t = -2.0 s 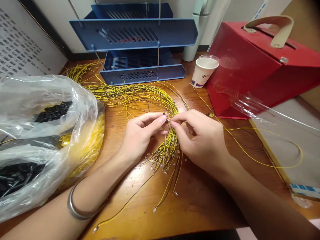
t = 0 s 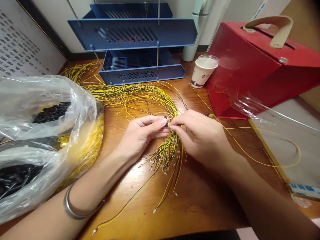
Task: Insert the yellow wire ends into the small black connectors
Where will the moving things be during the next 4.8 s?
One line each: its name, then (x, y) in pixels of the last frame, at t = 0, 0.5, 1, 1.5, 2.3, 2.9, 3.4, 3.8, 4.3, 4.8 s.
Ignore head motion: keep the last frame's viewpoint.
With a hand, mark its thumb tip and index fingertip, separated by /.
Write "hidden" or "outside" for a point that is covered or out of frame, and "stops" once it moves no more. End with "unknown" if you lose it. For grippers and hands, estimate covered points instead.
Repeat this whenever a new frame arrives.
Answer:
left hand: (169, 120)/(168, 120) (170, 122)/(169, 120) (169, 121)/(169, 122) (173, 125)/(170, 124) (172, 123)/(169, 123) (174, 125)/(171, 125) (172, 124)/(170, 123) (171, 123)/(169, 122) (170, 122)/(168, 121) (168, 119)/(168, 119)

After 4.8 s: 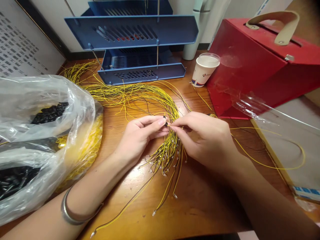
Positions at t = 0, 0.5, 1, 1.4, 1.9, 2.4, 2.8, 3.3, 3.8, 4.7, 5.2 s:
small black connector: (166, 121) (164, 121) (165, 120) (166, 121) (166, 121) (167, 119) (171, 118) (174, 118) (173, 119) (172, 122) (173, 125)
yellow and black wire pair: (245, 128) (243, 128) (245, 128) (245, 128) (245, 128) (240, 128) (239, 126) (236, 127) stops
left hand: (168, 120)/(167, 119) (167, 118)/(166, 118) (168, 119)/(166, 119) (168, 120)/(168, 120) (169, 121)/(168, 120) (167, 118)/(163, 117) (172, 121)/(171, 117) (171, 122)/(171, 123) (175, 124)/(171, 125) (171, 123)/(169, 125) (171, 124)/(168, 128)
right hand: (175, 127)/(173, 131) (173, 127)/(171, 127) (177, 127)/(173, 134) (176, 127)/(171, 132) (176, 127)/(171, 132) (161, 131)/(167, 133) (170, 120)/(176, 120) (177, 118)/(176, 115) (177, 121)/(176, 118) (173, 123)/(171, 123) (172, 125)/(173, 129)

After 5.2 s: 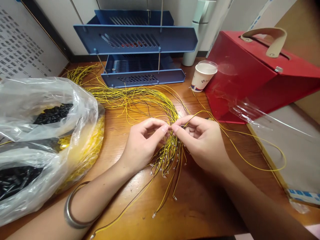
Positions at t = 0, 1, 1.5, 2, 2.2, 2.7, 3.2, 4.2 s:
yellow and black wire pair: (233, 131) (232, 129) (232, 129) (232, 129) (231, 129) (232, 129) (230, 112) (229, 111)
left hand: (172, 127)/(169, 130) (172, 128)/(171, 130) (169, 125)/(169, 129) (165, 127)/(169, 123) (172, 132)/(172, 124) (170, 124)/(170, 128) (159, 117)/(161, 120) (163, 118)/(161, 118)
right hand: (173, 127)/(173, 131) (173, 127)/(175, 132) (172, 126)/(173, 125) (173, 124)/(174, 127) (171, 126)/(171, 129) (171, 125)/(172, 126) (178, 119)/(178, 121) (178, 120)/(179, 123)

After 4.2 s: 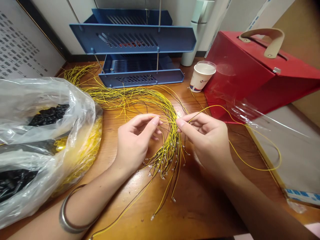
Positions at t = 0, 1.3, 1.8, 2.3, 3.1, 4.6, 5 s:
yellow and black wire pair: (227, 112) (228, 118) (227, 123) stops
left hand: (162, 119)/(160, 119) (170, 129)/(170, 131) (168, 131)/(168, 126) (169, 132)/(171, 129) (169, 127)/(167, 134) (169, 132)/(173, 133) (172, 128)/(169, 139)
right hand: (177, 121)/(178, 124) (172, 126)/(172, 129) (173, 126)/(174, 131) (173, 129)/(173, 132) stops

